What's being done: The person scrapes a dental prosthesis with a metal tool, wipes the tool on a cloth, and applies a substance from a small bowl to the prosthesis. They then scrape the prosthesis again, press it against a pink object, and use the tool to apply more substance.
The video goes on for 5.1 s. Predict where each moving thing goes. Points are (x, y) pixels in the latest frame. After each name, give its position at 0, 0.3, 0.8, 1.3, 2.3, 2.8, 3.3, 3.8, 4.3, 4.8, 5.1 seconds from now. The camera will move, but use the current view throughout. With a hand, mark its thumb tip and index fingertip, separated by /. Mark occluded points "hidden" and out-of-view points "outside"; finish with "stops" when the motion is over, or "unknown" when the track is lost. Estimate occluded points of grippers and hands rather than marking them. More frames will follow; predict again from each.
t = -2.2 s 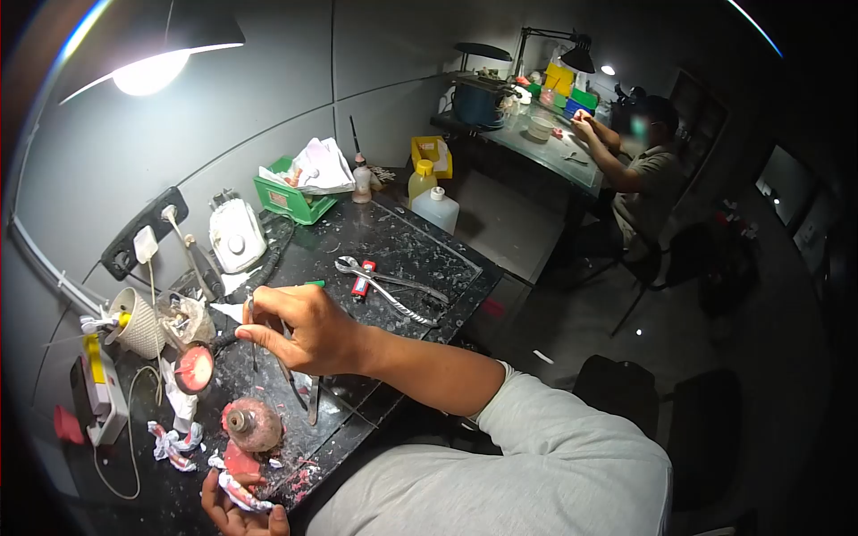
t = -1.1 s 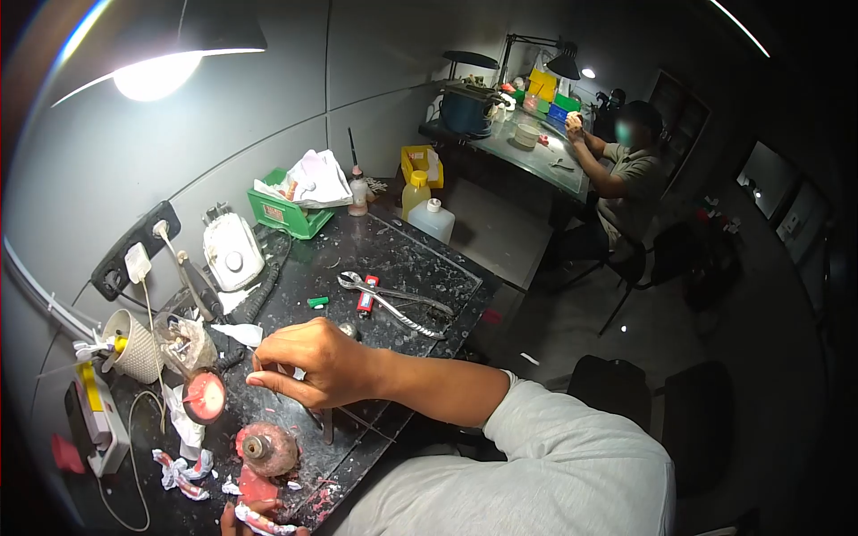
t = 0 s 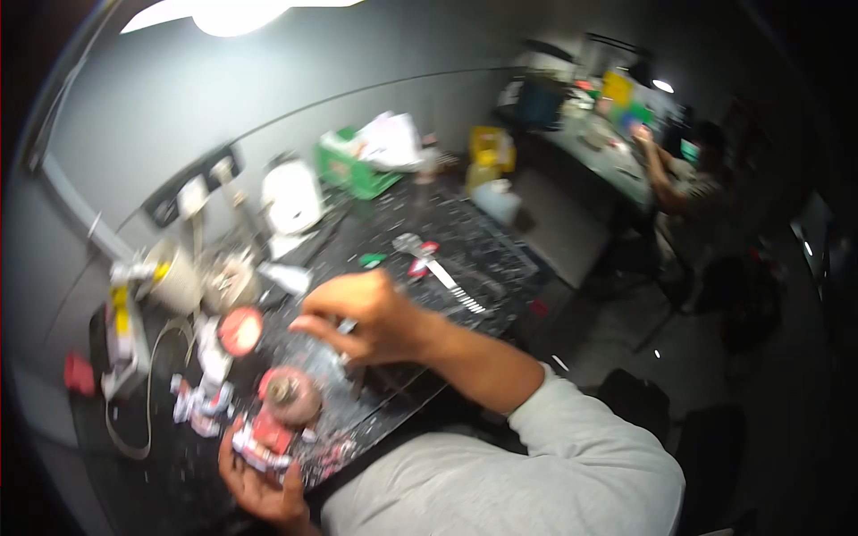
pink dental prosthesis wrapped in white paper: (260, 453) (258, 451) (281, 497) (269, 476) (244, 437) (242, 441) stops
thin metal wax spatula: (313, 331) (311, 337) (310, 347) (313, 349) (316, 336) outside outside hidden hidden hidden hidden
left hand: (293, 460)/(225, 426) (297, 465)/(225, 427) (331, 505)/(233, 471) (305, 484)/(225, 458) (270, 439)/(211, 430) (267, 442)/(214, 431) (265, 445)/(213, 433) (270, 444)/(216, 432) stops
right hand: (302, 324)/(312, 311) (302, 329)/(308, 323) (302, 334)/(310, 330) (304, 340)/(313, 330) (309, 318)/(307, 315) outside unknown

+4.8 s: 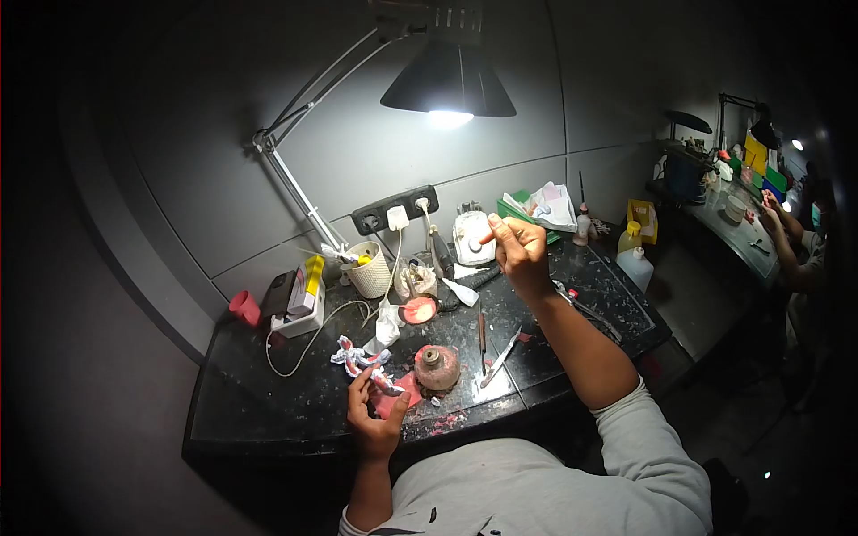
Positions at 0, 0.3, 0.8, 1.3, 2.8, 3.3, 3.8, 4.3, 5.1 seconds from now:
pink dental prosthesis wrapped in white paper: (385, 383) (385, 383) (385, 384) (385, 385) (327, 364) (343, 382) (362, 378) (383, 359) (402, 354)
thin metal wax spatula: hidden hidden hidden hidden (477, 323) (480, 336) (487, 338) (498, 345) (481, 382)
left hand: (406, 392)/(372, 367) (404, 393)/(371, 368) (406, 393)/(373, 369) (404, 393)/(370, 369) (351, 375)/(300, 341) (297, 379)/(358, 367) (324, 377)/(378, 364) (370, 361)/(383, 348) (406, 362)/(390, 339)
right hand: (492, 217)/(485, 241) (491, 222)/(484, 245) (499, 218)/(489, 241) (497, 226)/(497, 260) (463, 327)/(483, 326) (468, 340)/(486, 339) (474, 343)/(488, 337) (485, 348)/(500, 343) (482, 373)/(482, 361)

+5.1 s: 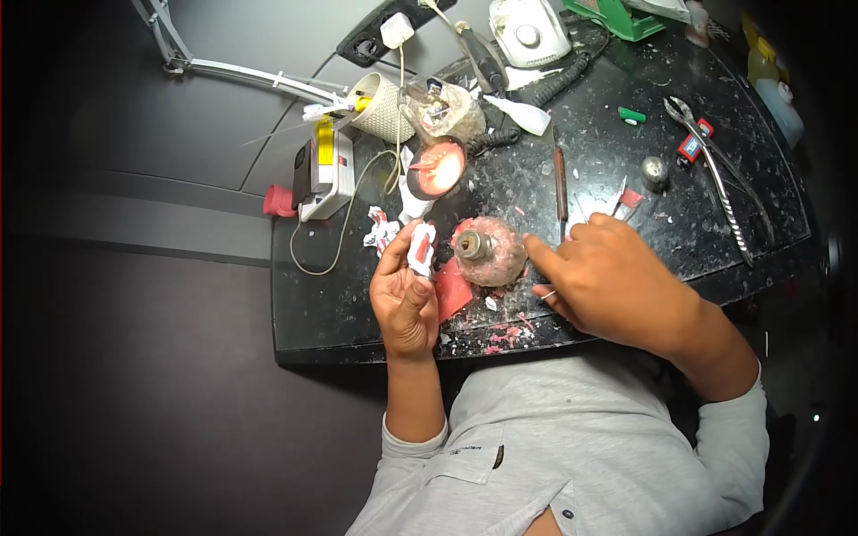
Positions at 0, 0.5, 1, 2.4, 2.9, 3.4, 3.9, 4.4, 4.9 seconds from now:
pink dental prosthesis wrapped in white paper: (422, 249) (438, 248) (445, 246) (357, 280) (375, 283) (375, 288) (388, 270) (422, 249) (443, 256)
thin metal wax spatula: (550, 293) (547, 302) (551, 308) hidden hidden hidden (554, 299) (561, 303) (562, 307)
left hand: (420, 275)/(409, 220) (451, 281)/(422, 216) (469, 282)/(426, 214) (364, 295)/(376, 239) (366, 302)/(385, 247) (363, 303)/(393, 253) (356, 291)/(388, 255) (411, 270)/(419, 233) (471, 288)/(423, 234)
right hand: (553, 277)/(554, 255) (561, 277)/(564, 267) (566, 285)/(571, 283) (550, 281)/(561, 272) (550, 282)/(560, 273) (554, 284)/(563, 276) (546, 292)/(563, 283) (549, 292)/(568, 284) (556, 290)/(571, 284)

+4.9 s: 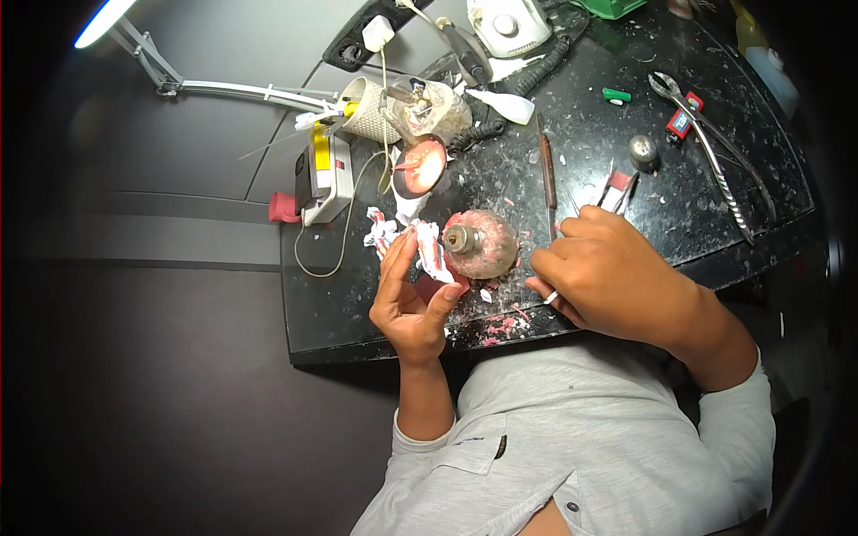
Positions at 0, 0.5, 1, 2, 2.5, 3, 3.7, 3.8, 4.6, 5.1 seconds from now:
pink dental prosthesis wrapped in white paper: (432, 252) (433, 237) (433, 258) (384, 312) (417, 242) (432, 252) (377, 278) (384, 275) (391, 265) (410, 240)
left hand: (460, 281)/(411, 232) (461, 264)/(413, 220) (464, 290)/(413, 237) (323, 332)/(384, 293) (419, 266)/(405, 222) (444, 283)/(416, 228) (333, 283)/(376, 267) (340, 281)/(384, 265) (394, 269)/(391, 248) (415, 251)/(400, 234)

